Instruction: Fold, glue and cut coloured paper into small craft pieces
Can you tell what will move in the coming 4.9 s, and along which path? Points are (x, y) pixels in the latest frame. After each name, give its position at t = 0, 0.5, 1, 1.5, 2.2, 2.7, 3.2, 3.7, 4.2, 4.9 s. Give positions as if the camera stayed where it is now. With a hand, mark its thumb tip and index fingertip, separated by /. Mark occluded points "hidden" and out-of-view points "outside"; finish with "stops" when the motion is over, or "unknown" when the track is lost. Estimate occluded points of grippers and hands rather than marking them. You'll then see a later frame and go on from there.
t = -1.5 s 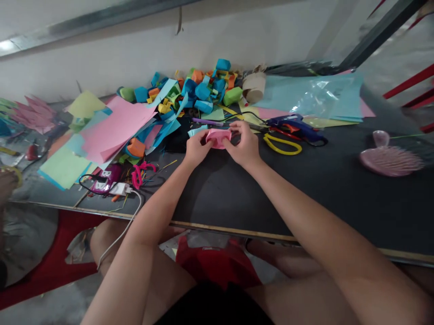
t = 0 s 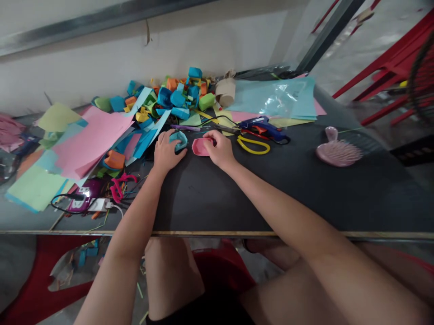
small pink paper box: (201, 147) (209, 148) (211, 148) (212, 152) hidden hidden (209, 138) stops
small light blue paper box: (178, 140) (196, 141) (194, 144) (202, 146) (204, 153) (195, 153) (199, 158) (203, 141) (196, 150) (175, 142)
left hand: (185, 149)/(182, 144) (202, 157)/(196, 142) (193, 148)/(193, 134) (198, 154)/(202, 136) (201, 153)/(201, 141) (192, 143)/(193, 145) (193, 151)/(195, 153) (188, 141)/(184, 119) (200, 147)/(206, 134) (164, 128)/(185, 132)
right hand: (206, 141)/(203, 140) (203, 138)/(202, 145) (201, 139)/(201, 141) (208, 139)/(204, 139) (206, 143)/(201, 145) (200, 149)/(198, 149) (203, 153)/(201, 154) (208, 136)/(207, 137) (200, 150)/(203, 156) (208, 147)/(207, 149)

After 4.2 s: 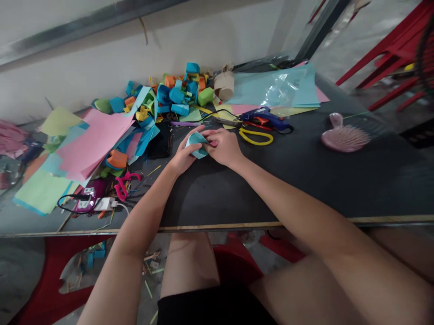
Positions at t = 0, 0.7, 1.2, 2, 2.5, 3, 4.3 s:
small pink paper box: (211, 133) (212, 135) (206, 137) (203, 136) (190, 130) (185, 129) (161, 126)
small light blue paper box: (197, 144) (177, 138) (181, 140) (196, 144) (182, 141) (181, 140) (164, 137)
left hand: (202, 141)/(207, 127) (165, 124)/(186, 128) (171, 127)/(181, 127) (200, 136)/(205, 136) (182, 126)/(199, 131) (180, 127)/(190, 128) (155, 127)/(164, 121)
right hand: (201, 145)/(205, 150) (209, 142)/(209, 143) (212, 126)/(207, 132) (209, 130)/(201, 122) (190, 149)/(192, 150) (208, 142)/(208, 150) (403, 93)/(348, 76)

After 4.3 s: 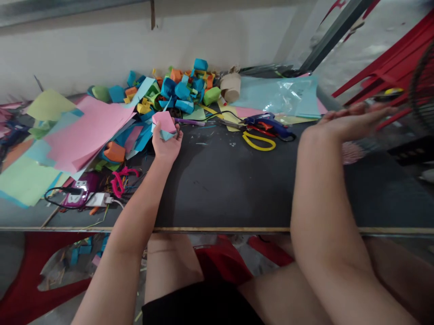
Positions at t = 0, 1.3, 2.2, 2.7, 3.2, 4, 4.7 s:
small pink paper box: (163, 122) (212, 130) (203, 141) (202, 141) (202, 138) (200, 140) (203, 142)
small light blue paper box: (166, 134) (195, 136) (193, 138) (192, 140) (192, 139) (190, 138) (194, 139)
left hand: (158, 122)/(167, 116) (188, 122)/(201, 127) unknown
right hand: (400, 111)/(351, 90) (206, 144)/(214, 115) (202, 154)/(201, 127) (204, 152)/(200, 127) (205, 150)/(197, 125) (196, 152)/(191, 131) (196, 151)/(197, 132)

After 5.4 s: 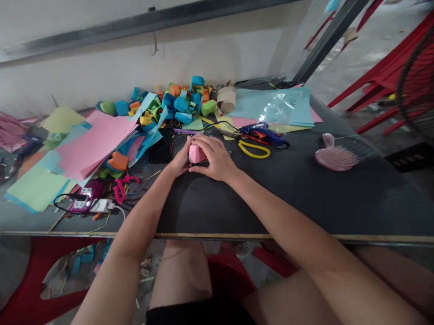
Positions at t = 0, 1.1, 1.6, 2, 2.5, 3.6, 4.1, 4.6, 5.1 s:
small pink paper box: (197, 153) (199, 145) (201, 149) (202, 149) (204, 147) hidden (203, 156) stops
small light blue paper box: hidden (192, 146) (192, 145) (193, 145) (197, 146) (198, 145) (198, 150) (193, 151) (197, 154)
left hand: (190, 133)/(206, 137) (200, 147)/(198, 135) (195, 141)/(198, 134) (193, 141)/(197, 133) (194, 140)/(201, 134) (197, 147)/(202, 134) (190, 141)/(205, 140) stops
right hand: (189, 166)/(189, 142) (201, 153)/(194, 135) (202, 150)/(196, 140) (200, 152)/(195, 137) (201, 147)/(198, 137) (203, 153)/(195, 126) (196, 166)/(197, 126) (198, 162)/(188, 136) (198, 161)/(187, 140)

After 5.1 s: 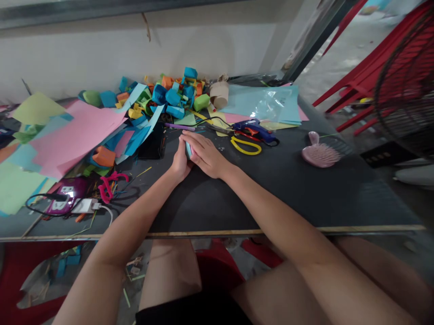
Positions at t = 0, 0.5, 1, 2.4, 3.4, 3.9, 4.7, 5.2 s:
small pink paper box: (193, 153) (188, 149) (190, 147) (182, 142) (177, 141) (190, 147) (204, 139) (204, 140)
small light blue paper box: (189, 150) (181, 148) (181, 148) (174, 145) (169, 143) (182, 144) (178, 143) (189, 143)
left hand: (179, 135)/(198, 137) (172, 133)/(196, 131) (176, 132)/(196, 139) (168, 133)/(187, 135) (161, 128)/(185, 131) (175, 128)/(190, 133) (162, 132)/(177, 131) (196, 154)/(202, 142)
right hand: (191, 158)/(179, 135) (181, 167)/(180, 128) (187, 160)/(182, 138) (184, 156)/(178, 148) (183, 159)/(175, 148) (192, 150)/(188, 139) (207, 137)/(200, 137) (206, 139)/(206, 138)

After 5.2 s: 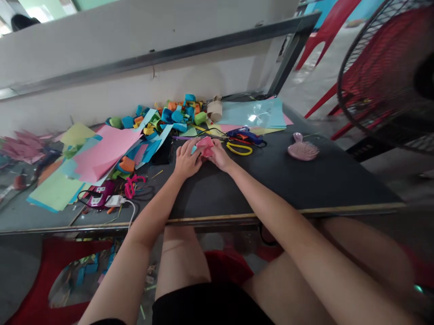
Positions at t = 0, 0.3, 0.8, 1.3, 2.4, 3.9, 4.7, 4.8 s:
small pink paper box: (205, 146) (205, 153) (207, 158) (205, 157) (196, 160) stops
left hand: (200, 157)/(204, 147) (204, 159)/(205, 161) (210, 164)/(207, 163) (192, 147)/(193, 149) (167, 125)/(165, 134) (145, 151)/(141, 149) (151, 142)/(148, 135) (153, 143)/(151, 132)
right hand: (206, 145)/(207, 145) (205, 148)/(206, 149) (207, 152)/(205, 153) (211, 142)/(210, 145) (201, 155)/(200, 158) stops

